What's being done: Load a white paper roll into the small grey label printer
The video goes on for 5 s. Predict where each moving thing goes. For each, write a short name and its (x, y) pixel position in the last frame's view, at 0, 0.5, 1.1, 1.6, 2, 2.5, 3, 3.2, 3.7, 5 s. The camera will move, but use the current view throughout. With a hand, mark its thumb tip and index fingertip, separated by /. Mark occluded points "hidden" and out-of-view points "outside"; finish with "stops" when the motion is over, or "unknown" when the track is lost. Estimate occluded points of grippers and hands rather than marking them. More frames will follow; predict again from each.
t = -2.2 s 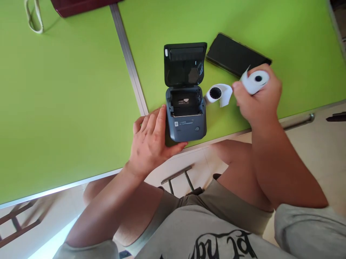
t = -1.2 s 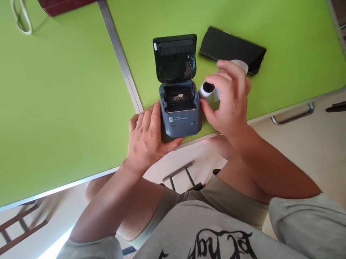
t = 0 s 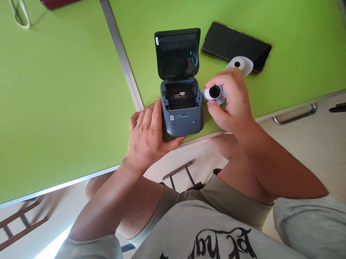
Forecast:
thin white paper roll with wide black core: (214, 93) (210, 92) (186, 85) (179, 90) (178, 104) (183, 105) (185, 115) stops
left hand: (187, 135)/(162, 100) (187, 136)/(162, 100) (186, 134)/(162, 100) (186, 134)/(163, 101) (186, 136)/(172, 102) (185, 136)/(180, 112) (183, 136)/(178, 112) (185, 136)/(173, 104) (187, 137)/(162, 95) (188, 136)/(166, 99)
right hand: (209, 101)/(203, 90) (203, 101)/(202, 84) (188, 92)/(185, 87) (183, 91)/(179, 93) (182, 109)/(182, 114) (193, 79)/(208, 40) (196, 79)/(201, 65) (179, 97)/(183, 77) (192, 82)/(184, 77) (199, 78)/(189, 77)

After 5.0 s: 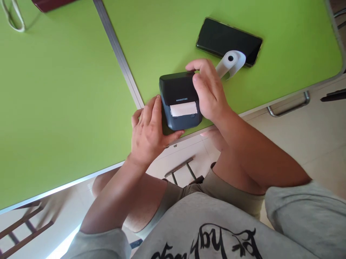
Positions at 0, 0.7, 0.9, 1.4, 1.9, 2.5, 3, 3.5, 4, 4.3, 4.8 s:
left hand: (187, 131)/(164, 96) (104, 95)/(144, 82) (104, 93)/(140, 87) (129, 98)/(136, 105) (121, 90)/(144, 103) (145, 93)/(145, 107) (189, 135)/(164, 95) (189, 134)/(163, 94) (191, 135)/(163, 96) (190, 136)/(164, 98) (189, 134)/(168, 99)
right hand: (194, 74)/(185, 74) (193, 76)/(185, 75) (194, 77)/(185, 75) (194, 76)/(184, 76) (192, 78)/(183, 76) (192, 78)/(182, 75) (191, 76)/(184, 78) (189, 78)/(184, 77) (190, 78)/(181, 79) (189, 79)/(180, 80) (191, 76)/(183, 77)

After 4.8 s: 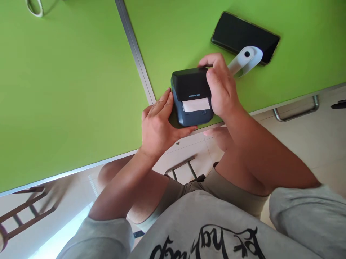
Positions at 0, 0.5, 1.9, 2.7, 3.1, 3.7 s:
thin white paper roll with wide black core: (196, 105) (196, 105) (269, 34) (222, 74) (220, 71) (220, 71)
thick white paper roll with narrow core: (245, 59) (245, 59) (245, 59) (245, 59) (245, 59) (257, 47)
right hand: (209, 68)/(198, 71) (194, 102)/(198, 67) (274, 27)/(241, 16) (212, 85)/(211, 68) (242, 67)/(255, 32) (245, 60)/(260, 42)

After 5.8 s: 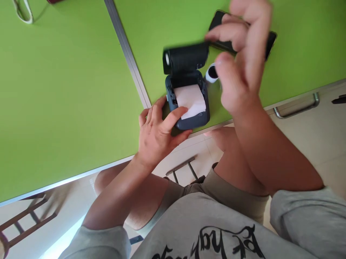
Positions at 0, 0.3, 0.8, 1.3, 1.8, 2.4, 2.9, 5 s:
thick white paper roll with narrow core: (190, 99) (192, 109) (191, 109) (191, 109) (191, 109) (191, 109) (191, 109) (247, 59)
left hand: (190, 129)/(184, 109) (189, 129)/(182, 105) (188, 130)/(177, 98) (192, 130)/(169, 90) (196, 131)/(169, 91) (198, 131)/(171, 92) (197, 131)/(165, 94) (194, 131)/(167, 92)

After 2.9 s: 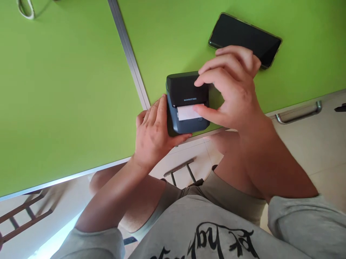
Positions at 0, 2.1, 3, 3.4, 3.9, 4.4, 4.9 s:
thin white paper roll with wide black core: (216, 78) (216, 78) (230, 78) (215, 79) (193, 77) (186, 80) (187, 78)
thick white paper roll with narrow core: (190, 112) (250, 64) (249, 60) stops
right hand: (193, 100)/(196, 86) (235, 74)/(245, 58) (216, 86)/(215, 69) (211, 90)/(209, 64) (194, 86)/(192, 79) (189, 81)/(195, 84) (190, 80)/(194, 81)

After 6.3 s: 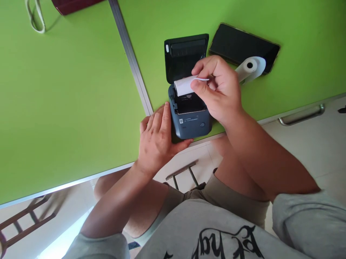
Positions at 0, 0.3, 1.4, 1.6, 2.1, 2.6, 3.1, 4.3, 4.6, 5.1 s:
thin white paper roll with wide black core: (187, 86) (186, 84) (188, 97) (191, 105) (192, 112) (193, 120) stops
left hand: (197, 141)/(169, 103) (197, 140)/(170, 103) (197, 142)/(169, 103) (196, 141)/(172, 103) (192, 139)/(188, 117) (194, 140)/(180, 108) (194, 138)/(179, 106) (196, 140)/(171, 102) stops
right hand: (197, 86)/(195, 83) (188, 86)/(192, 84) (191, 97)/(198, 99) (194, 112)/(201, 115) (209, 81)/(214, 49) (196, 97)/(191, 78) (188, 106)/(185, 87) (205, 80)/(196, 85) (206, 82)/(196, 85) (211, 87)/(195, 77)

